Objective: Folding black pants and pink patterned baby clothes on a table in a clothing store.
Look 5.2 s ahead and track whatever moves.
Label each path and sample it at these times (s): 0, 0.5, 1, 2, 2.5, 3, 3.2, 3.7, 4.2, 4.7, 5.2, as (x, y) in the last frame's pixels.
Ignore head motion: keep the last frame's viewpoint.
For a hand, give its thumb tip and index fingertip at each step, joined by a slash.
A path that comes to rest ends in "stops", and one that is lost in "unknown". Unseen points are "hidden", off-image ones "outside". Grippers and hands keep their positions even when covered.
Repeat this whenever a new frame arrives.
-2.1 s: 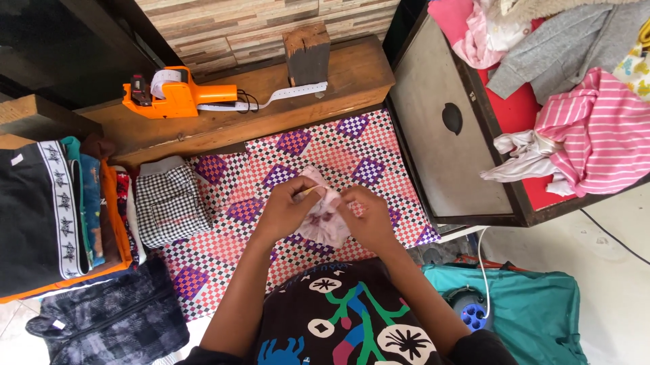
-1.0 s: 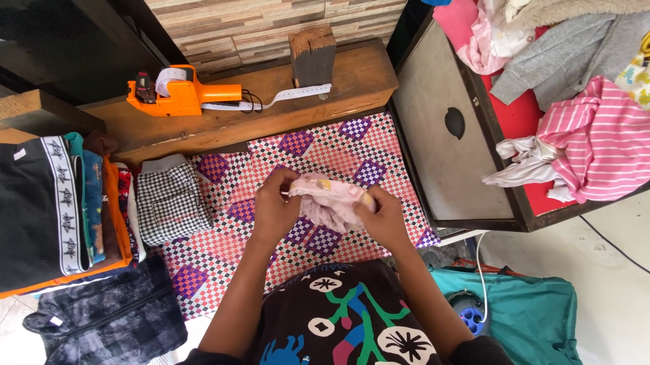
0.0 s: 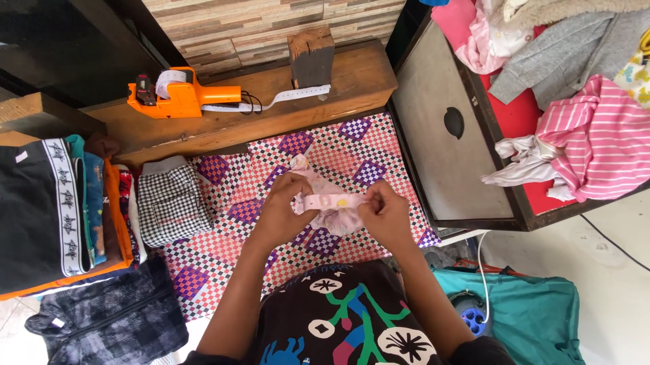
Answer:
pink patterned baby pants: (329, 203) (336, 206) (330, 208) (333, 204) (315, 219) (318, 219) (312, 215) (317, 206) (306, 209) (315, 194) (310, 207)
left hand: (313, 208)/(310, 200) (319, 222)/(318, 215) (320, 208)/(323, 199) (294, 207)/(305, 186) (311, 209)/(320, 198) (270, 206)/(265, 195) (273, 212)/(249, 191) (309, 227)/(307, 202) (292, 226)/(288, 224) (319, 192)/(322, 184) (308, 210)/(315, 211)
right hand: (365, 207)/(366, 201) (378, 189)/(381, 190) (347, 239)/(346, 216) (382, 195)/(368, 187) (331, 244)/(333, 201) (359, 219)/(366, 200) (364, 207)/(373, 189) (373, 203)/(375, 193) (356, 226)/(362, 215) (361, 193)/(361, 195) (329, 244)/(330, 238)

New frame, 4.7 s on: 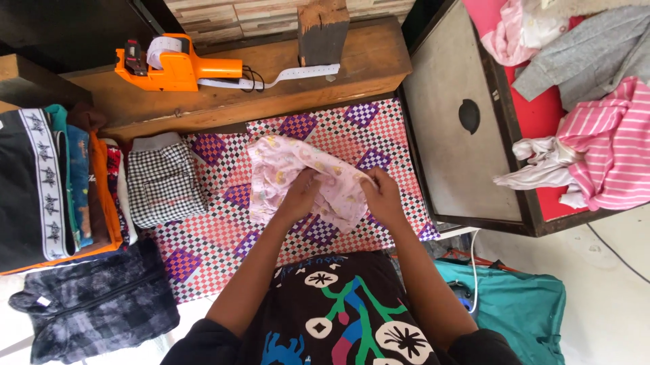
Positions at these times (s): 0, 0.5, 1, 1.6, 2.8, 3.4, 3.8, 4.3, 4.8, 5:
pink patterned baby pants: (315, 179) (309, 193) (303, 202) (313, 207) (317, 191) stops
left hand: (319, 178)/(322, 170) (307, 196)/(313, 197) (291, 216)/(286, 224) (290, 207)/(292, 214) (312, 196)/(323, 186) (273, 187)/(273, 177) (274, 185)/(279, 184) (276, 183)/(278, 172) (267, 182)/(269, 175) (271, 182)/(279, 178)
right hand: (363, 181)/(362, 183) (327, 232)/(328, 227) (327, 220)/(340, 220) (347, 215)/(345, 211) (339, 197)/(355, 159) (372, 185)/(376, 177) (371, 185)/(369, 178) (379, 179)/(374, 174) (383, 183)/(379, 171) (381, 192)/(372, 195)

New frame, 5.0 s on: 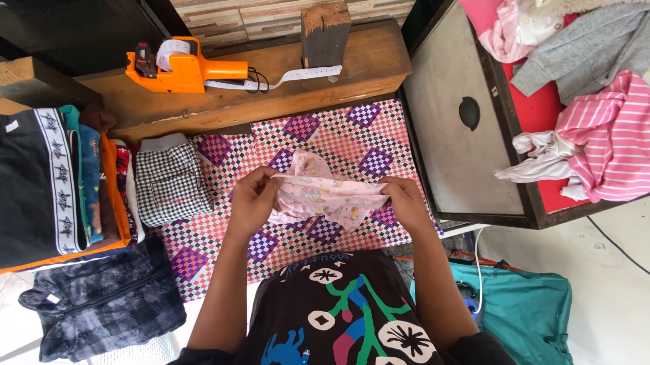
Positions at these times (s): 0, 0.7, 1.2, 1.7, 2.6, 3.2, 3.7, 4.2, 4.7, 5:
pink patterned baby pants: (325, 193) (333, 185) (318, 178) (316, 180) (323, 185) (326, 186) (327, 179) (326, 184) (328, 188) (327, 191)
left hand: (277, 180)/(285, 177) (325, 195)/(332, 201) (285, 166)/(294, 170) (289, 161)/(300, 156) (313, 191)/(321, 194) (324, 200)/(325, 202) (314, 188)/(328, 191) (315, 197)/(310, 194) (302, 184)/(311, 200) (298, 181)/(308, 193)
right hand: (386, 190)/(376, 193) (374, 166)/(364, 155) (337, 214)/(339, 209) (314, 218)/(312, 207) (346, 188)/(346, 182) (346, 187)/(345, 194) (332, 213)/(336, 192) (352, 188)/(344, 184) (358, 187)/(349, 203) (355, 183)/(350, 198)

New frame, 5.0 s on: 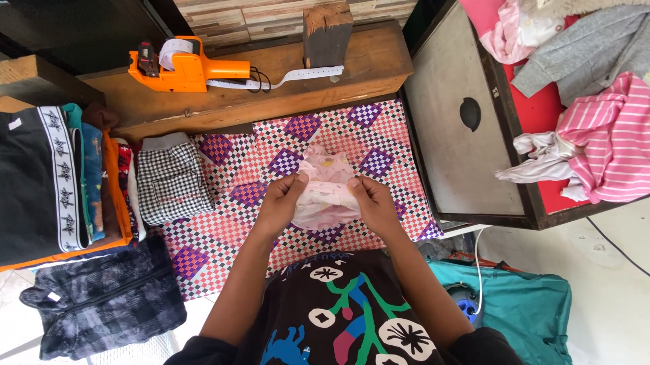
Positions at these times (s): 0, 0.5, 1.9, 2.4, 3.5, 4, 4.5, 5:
pink patterned baby pants: (327, 190) (324, 184) (327, 184) (339, 191) (350, 186) (332, 203) (337, 203) (328, 200)
left hand: (299, 179)/(308, 192) (283, 179)/(285, 161) (317, 204)/(329, 187) (314, 212)/(325, 183) (325, 228)/(326, 199) (330, 195)/(335, 196) (283, 195)/(299, 181) (272, 184)/(286, 176)
right hand: (355, 181)/(350, 197) (363, 185)/(364, 180) (322, 221)/(331, 176) (362, 206)/(354, 197) (338, 210)/(335, 208) (344, 209)/(342, 181) (390, 189)/(383, 180) (376, 204)/(378, 197)

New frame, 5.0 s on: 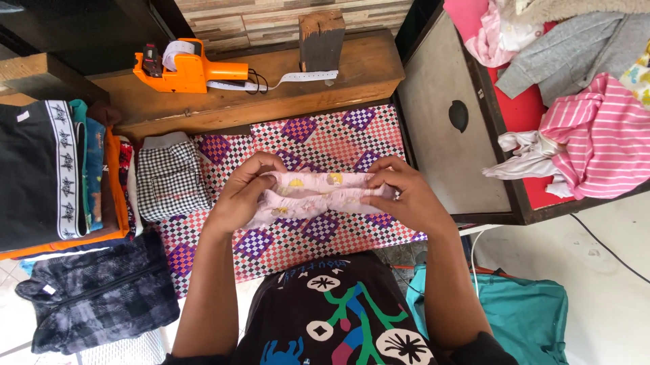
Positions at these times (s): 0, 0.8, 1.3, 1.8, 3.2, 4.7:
pink patterned baby pants: (321, 194) (329, 167) (324, 160) (316, 165) (306, 186) (325, 194)
left hand: (268, 178)/(281, 170) (290, 175)/(300, 159) (287, 175)/(273, 168) (311, 172)/(315, 142) (289, 178)/(276, 163) (279, 209)/(267, 206)
right hand: (367, 199)/(369, 192) (371, 164)/(376, 155) (379, 164)/(378, 158) (338, 174)/(352, 159) (345, 195)/(339, 190) (378, 180)/(388, 171)

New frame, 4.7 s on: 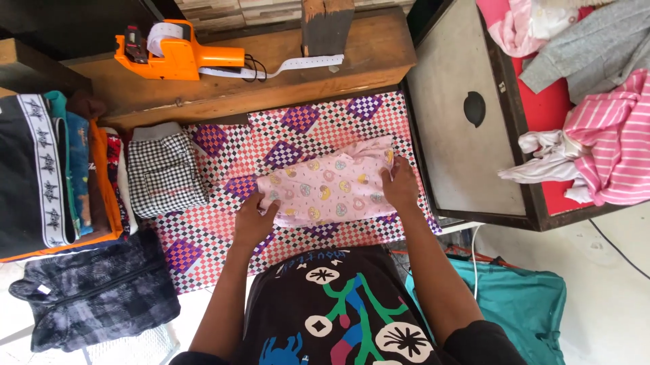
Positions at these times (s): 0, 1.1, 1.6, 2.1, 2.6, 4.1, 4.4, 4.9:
left hand: (279, 203)/(266, 198) (269, 202)/(261, 198) (346, 177)/(348, 152) (302, 201)/(304, 189) (272, 219)/(264, 218) (280, 206)/(260, 181) (336, 170)/(336, 154) (327, 149)/(327, 145)
right hand: (383, 172)/(393, 162) (395, 137)/(397, 137) (391, 194)/(391, 189) (381, 200)/(377, 191) (392, 205)/(398, 206) (396, 195)/(397, 192) (378, 170)/(386, 164) (385, 144)/(388, 147)

